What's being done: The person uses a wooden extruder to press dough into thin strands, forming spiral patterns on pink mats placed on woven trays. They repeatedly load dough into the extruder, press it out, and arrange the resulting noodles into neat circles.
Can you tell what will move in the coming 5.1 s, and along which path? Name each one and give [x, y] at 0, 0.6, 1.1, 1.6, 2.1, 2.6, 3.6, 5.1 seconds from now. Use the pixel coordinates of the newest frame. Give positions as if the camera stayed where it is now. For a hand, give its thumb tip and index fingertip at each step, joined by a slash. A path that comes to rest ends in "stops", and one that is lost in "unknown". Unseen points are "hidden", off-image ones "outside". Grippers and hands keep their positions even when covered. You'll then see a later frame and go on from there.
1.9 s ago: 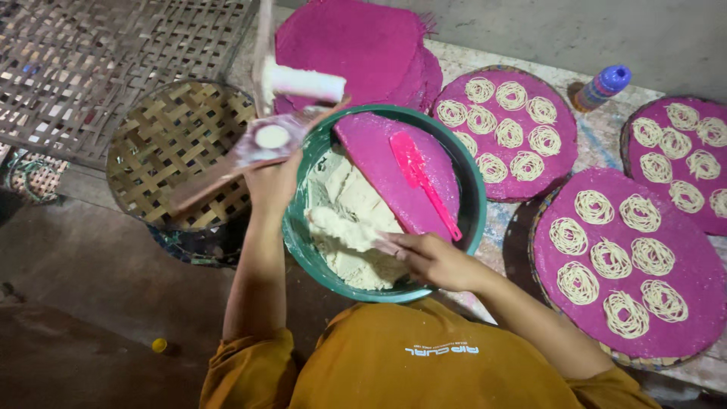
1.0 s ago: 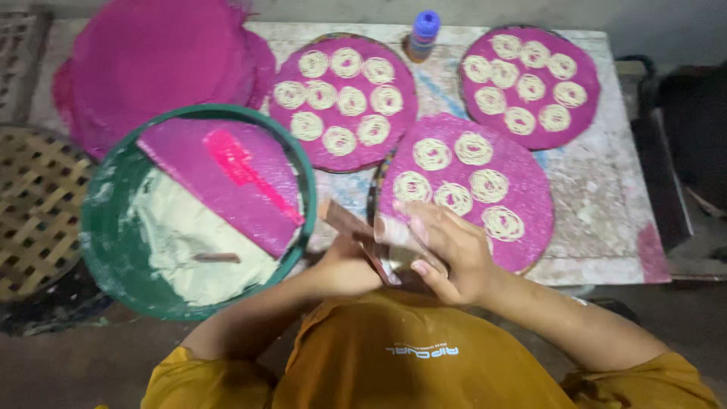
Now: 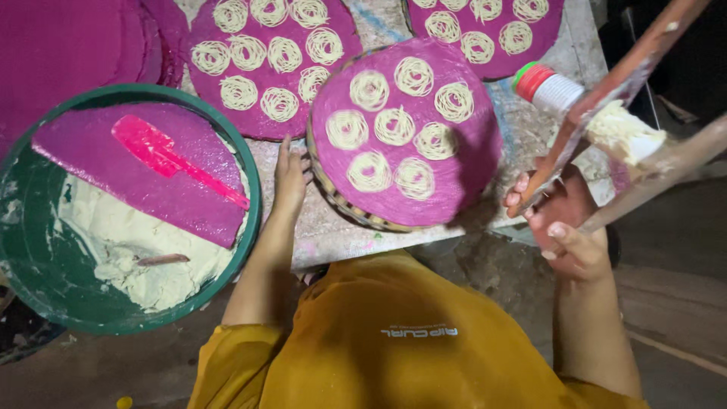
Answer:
wooden dough extruder: [613, 134] [510, 141] [437, 192] [415, 185] [421, 181] [430, 165] [479, 176] [512, 147]
left hand: [302, 152]/[292, 132] [311, 115]/[318, 97] [347, 141]/[360, 119] [324, 131]/[332, 129] [325, 127]/[335, 128] [361, 136]/[389, 150] [395, 114]/[410, 115] [426, 194]/[433, 150]
right hand: [554, 230]/[543, 161] [519, 221]/[486, 181] [490, 195]/[458, 224] [463, 192]/[464, 235] [464, 190]/[469, 232] [476, 180]/[470, 213] [519, 190]/[517, 230] [547, 182]/[527, 203]

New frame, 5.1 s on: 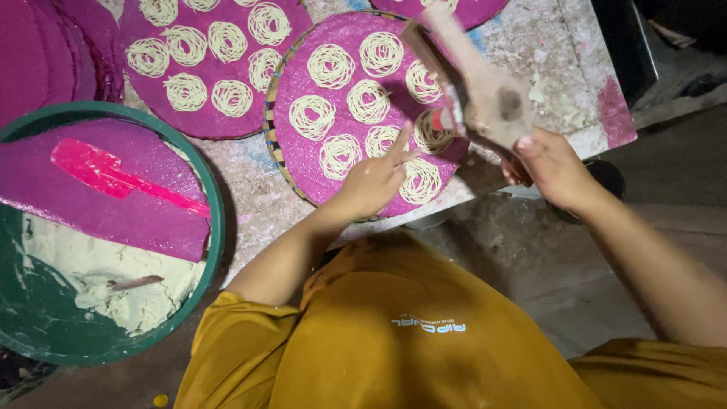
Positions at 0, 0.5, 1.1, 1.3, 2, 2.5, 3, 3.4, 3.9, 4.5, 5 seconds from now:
wooden dough extruder: [483, 105] [581, 124] [391, 68] [394, 90] [547, 122] [613, 141] [612, 141] [529, 95] [344, 129] [329, 135] [345, 114]
round pink mesh mat: [28, 51] [28, 51] outside outside outside [336, 85] [365, 106] [371, 111] [378, 105] stops
left hand: [400, 169]/[401, 120] [152, 156]/[136, 116] [15, 68]/[3, 60] [14, 64]/[7, 63] [229, 10]/outside [410, 147]/[408, 142] [442, 149]/[438, 146] [410, 120]/[407, 87] [214, 95]/[246, 105] [211, 98]/[242, 109] [256, 94]/[302, 94]
right hand: [523, 139]/[507, 163] [601, 182]/[549, 141] [415, 119]/[376, 98] [410, 145]/[377, 113] [548, 186]/[503, 135] [617, 198]/[558, 157] [622, 199]/[559, 156] [560, 140]/[502, 135] [388, 136]/[410, 163] [368, 137]/[391, 159] [381, 121]/[397, 139]

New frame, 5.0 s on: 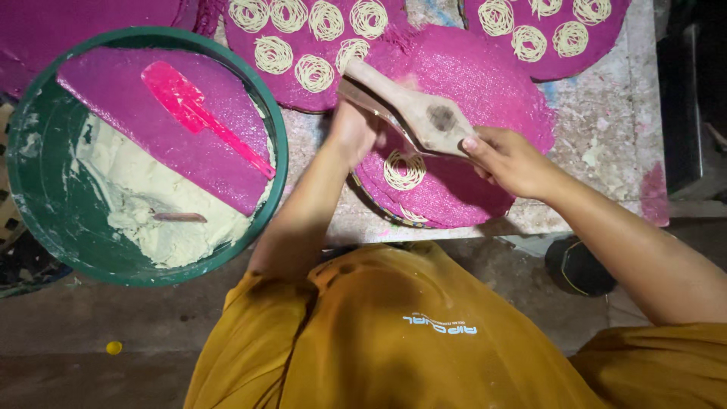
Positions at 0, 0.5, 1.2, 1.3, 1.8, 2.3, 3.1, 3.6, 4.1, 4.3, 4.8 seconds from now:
wooden dough extruder: [429, 123] [454, 109] [392, 99] [398, 88] [404, 76] [416, 67] [359, 293] [181, 262] [10, 181] outside [4, 194]
wooden-handled dough knife: [177, 217] [177, 217] [177, 217] [177, 217] [177, 217] [177, 217] [177, 217] [177, 217] [177, 217] [166, 207] [153, 199]
left hand: [348, 78]/[389, 92] [383, 164]/[379, 118] [287, 50]/[320, 63] [293, 45]/[324, 57] [298, 26]/[328, 38] [352, 69]/[377, 81] [384, 299]/[396, 276] [129, 271]/[150, 236] [68, 213]/[73, 195] [41, 194]/[17, 185] [46, 190]/[20, 177]
right hand: [465, 139]/[468, 160] [489, 130]/[481, 152] [428, 101]/[443, 129] [435, 92]/[449, 117] [439, 82]/[451, 102] [454, 80]/[461, 106] [424, 284]/[432, 194] [307, 270]/[342, 241] [116, 148]/[86, 121] [174, 213]/[178, 191] [110, 163]/[111, 156]

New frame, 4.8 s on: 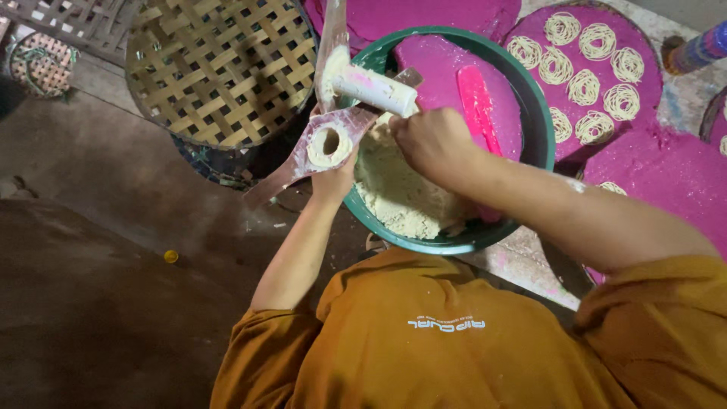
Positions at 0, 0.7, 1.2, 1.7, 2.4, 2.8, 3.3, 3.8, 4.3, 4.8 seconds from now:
wooden dough extruder: [329, 127] [350, 114] [403, 126] [417, 130] [438, 89] [455, 130] [409, 143] [373, 118] [387, 109] [420, 111]
wooden-handled dough knife: [434, 187] [465, 175] [471, 120] [473, 163] [497, 149] [510, 156] [490, 164] [490, 154] [462, 139] [468, 174]
left hand: [357, 138]/[349, 120] [369, 126]/[350, 89] [431, 149]/[423, 112] [423, 155]/[424, 133] [449, 116]/[437, 69] [463, 141]/[435, 83] [426, 168]/[435, 134] [394, 142]/[389, 102] [411, 132]/[399, 91] [424, 159]/[429, 163]
right hand: [409, 140]/[403, 132] [487, 185]/[485, 176] [507, 136]/[514, 124] [537, 187]/[525, 171] [512, 166]/[502, 144] [529, 167]/[516, 158] [574, 182]/[541, 150] [543, 185]/[530, 154] [484, 166]/[471, 140] [552, 197]/[544, 123]

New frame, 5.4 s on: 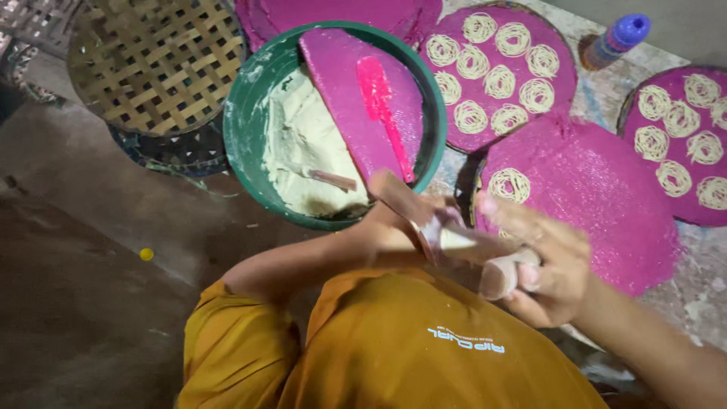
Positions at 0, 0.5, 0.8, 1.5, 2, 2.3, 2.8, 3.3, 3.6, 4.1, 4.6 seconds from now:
wooden dough extruder: [460, 241] [545, 225] [612, 222] [662, 250] [591, 245] [573, 246] [555, 200] [557, 194] [573, 197] [560, 195] [603, 193]
round woven tray lined with pink mats: [570, 210] [570, 210] [575, 209] [558, 230] stops
round pink mesh mat: [579, 207] [579, 207] [582, 206] [565, 224] stops
left hand: [445, 260]/[458, 228] [505, 230]/[508, 202] [512, 185]/[499, 139] [466, 220]/[459, 200] [474, 212]/[458, 181] [519, 136]/[574, 123] [499, 111]/[515, 110] [502, 100]/[518, 104] [516, 107]/[534, 109] [492, 154]/[506, 170] [497, 185]/[513, 158]
right hand: [503, 275]/[509, 248] [565, 297]/[520, 253] [579, 289]/[576, 241] [607, 306]/[606, 269] [616, 306]/[574, 271] [626, 280]/[551, 268] [589, 236]/[562, 272] [588, 227]/[563, 250] [604, 229]/[588, 259] [597, 224]/[573, 238] [645, 229]/[592, 235]

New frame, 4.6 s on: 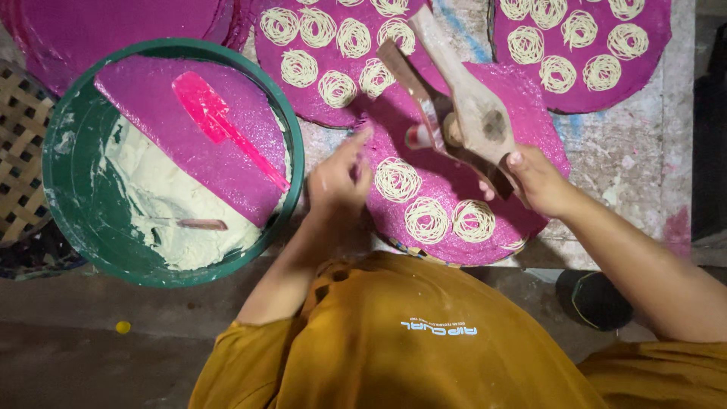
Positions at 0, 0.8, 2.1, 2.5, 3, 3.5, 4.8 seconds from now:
wooden dough extruder: [468, 127] [440, 93] [497, 61] [484, 158] [486, 156] [494, 145] [450, 327]
left hand: [363, 160]/[369, 125] [342, 21]/[359, 37] [400, 108]/[395, 69] [377, 69]/[411, 76] [392, 76]/[408, 100] [400, 66]/[417, 87] [463, 302]/[446, 308]
right hand: [511, 153]/[477, 171] [471, 108]/[481, 140] [519, 91]/[504, 116] [522, 167]/[509, 205] [520, 169]/[521, 191] [530, 159]/[532, 183] [510, 360]/[541, 286]

